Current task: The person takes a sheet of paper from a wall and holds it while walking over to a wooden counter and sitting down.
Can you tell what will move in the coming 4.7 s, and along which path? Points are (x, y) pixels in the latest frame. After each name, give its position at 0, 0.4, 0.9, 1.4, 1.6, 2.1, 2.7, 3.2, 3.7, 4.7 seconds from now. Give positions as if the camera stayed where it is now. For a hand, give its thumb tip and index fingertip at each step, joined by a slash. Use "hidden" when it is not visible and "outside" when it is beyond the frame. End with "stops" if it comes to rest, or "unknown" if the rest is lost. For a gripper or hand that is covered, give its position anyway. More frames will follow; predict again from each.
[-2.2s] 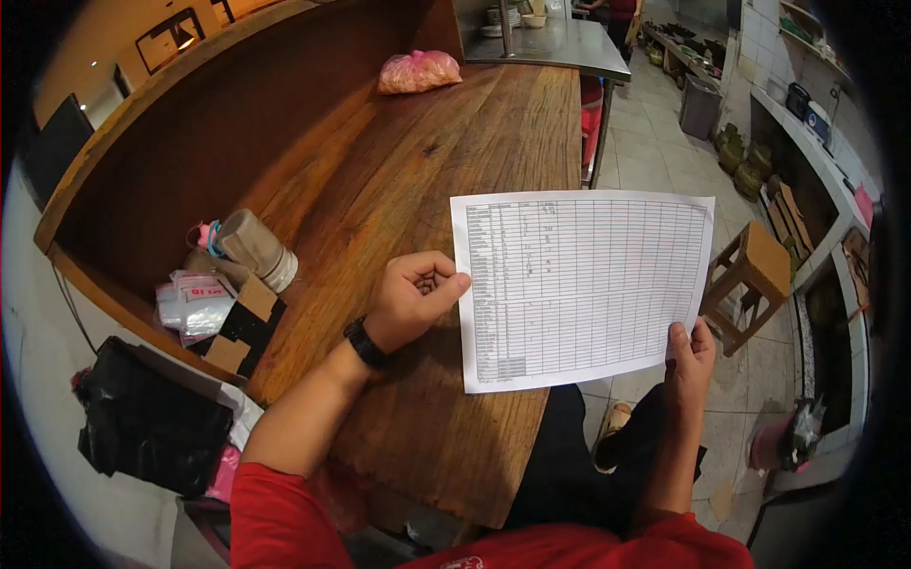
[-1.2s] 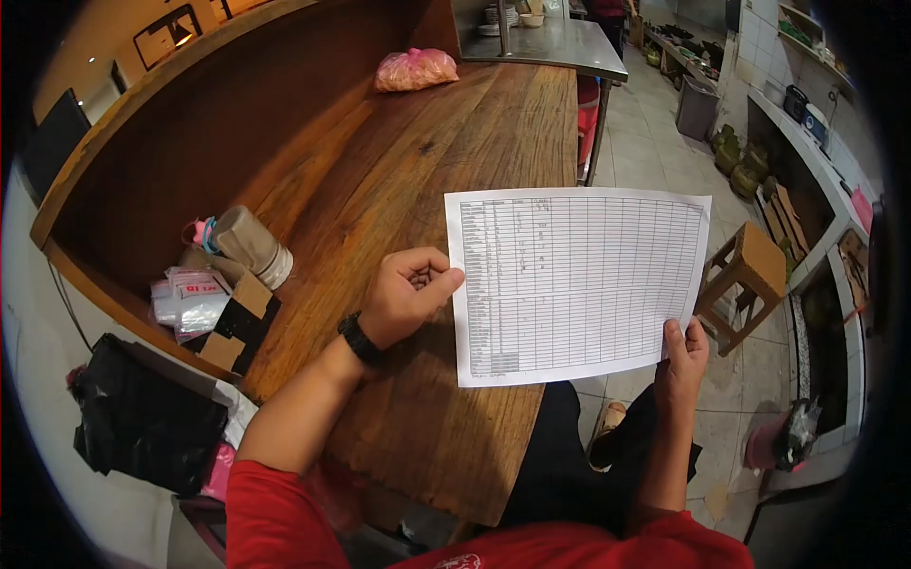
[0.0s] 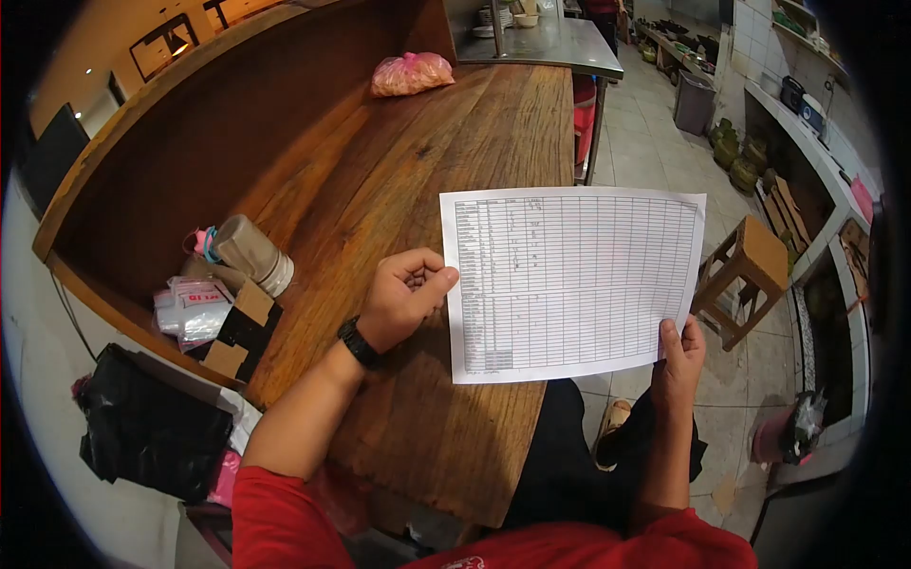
left hand: (453, 276)/(454, 280) (452, 275)/(453, 279) (451, 275)/(452, 279) (451, 274)/(452, 280) (452, 274)/(453, 280) (452, 273)/(453, 277) (470, 294)/(472, 291) (464, 294)/(469, 287) stops

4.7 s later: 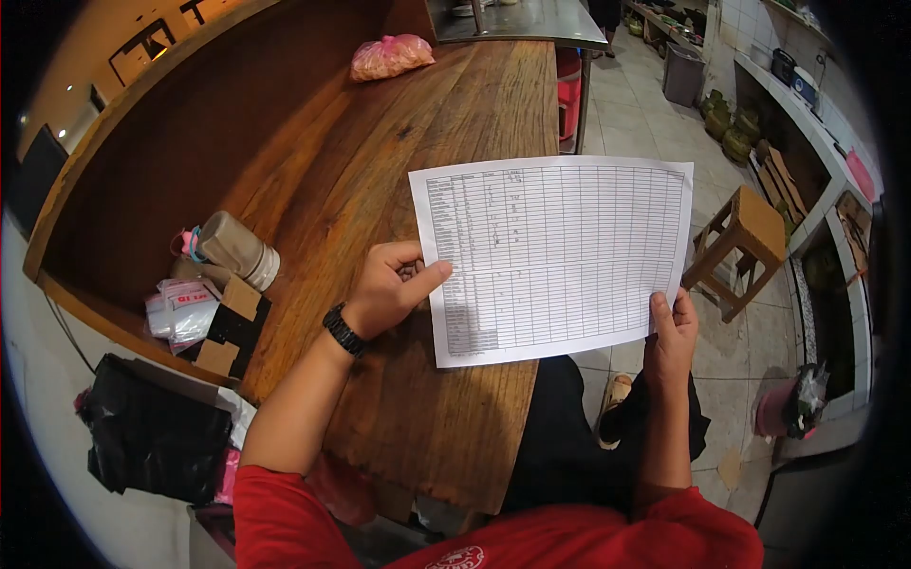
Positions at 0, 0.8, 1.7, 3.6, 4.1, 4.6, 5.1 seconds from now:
white printed sheet of paper: (554, 257) (552, 257) (551, 256) (547, 256) (547, 255) (534, 258) (534, 256)
left hand: (449, 267)/(454, 265) (441, 267)/(450, 263) (444, 263)/(451, 261) (442, 257)/(449, 259) (442, 253)/(450, 255) (439, 249)/(445, 258) (434, 242)/(442, 256)
right hand: (660, 294)/(652, 286) (658, 294)/(651, 286) (656, 293)/(650, 285) (658, 295)/(649, 292) (658, 297)/(649, 293) (741, 367)/(738, 341) (557, 565)/outside

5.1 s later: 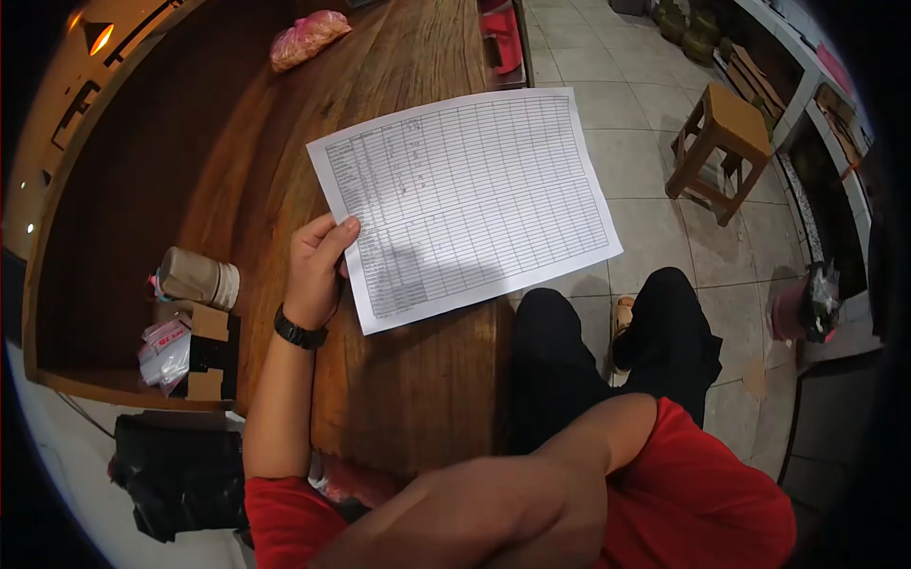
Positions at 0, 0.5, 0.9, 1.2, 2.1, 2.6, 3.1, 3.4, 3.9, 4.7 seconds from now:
white printed sheet of paper: (467, 202) (465, 198) (464, 197) (464, 196) (463, 197) (465, 199) (457, 201) (454, 201) (448, 198) (456, 192)
right hand: outside outside outside outside outside outside outside outside (603, 558)/outside (660, 529)/outside

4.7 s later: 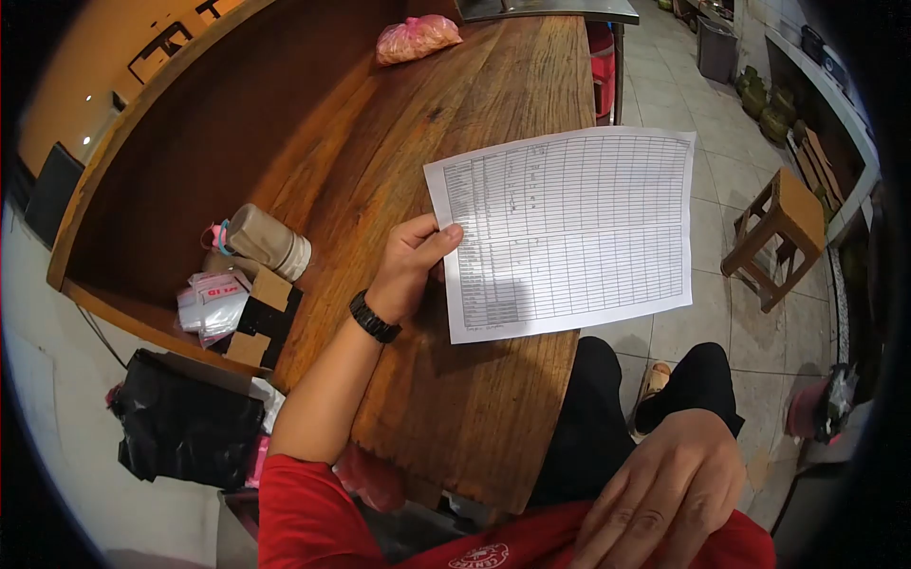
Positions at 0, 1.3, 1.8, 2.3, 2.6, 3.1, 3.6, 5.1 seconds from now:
right hand: (713, 538)/outside (697, 546)/(670, 556) (690, 539)/(667, 550) (654, 555)/(667, 530) (624, 548)/(551, 562) outside (705, 498)/(698, 461) (624, 534)/(601, 493)

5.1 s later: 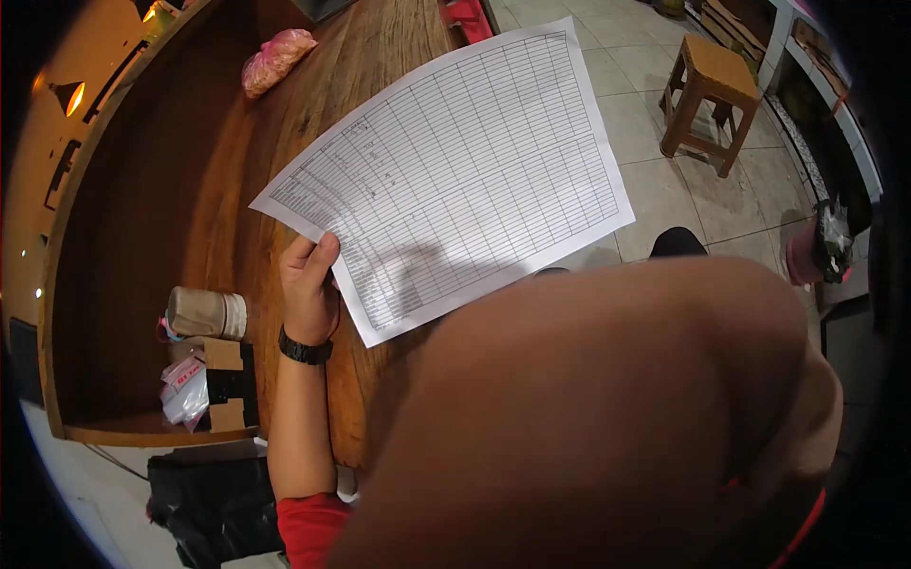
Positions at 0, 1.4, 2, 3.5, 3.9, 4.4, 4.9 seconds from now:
white printed sheet of paper: (455, 185) (455, 182) (446, 181) (444, 188) (442, 188) (441, 189) (441, 196)
right hand: (523, 541)/(463, 498) outside/(462, 513) (563, 484)/(528, 337) (682, 229)/(690, 243) stops

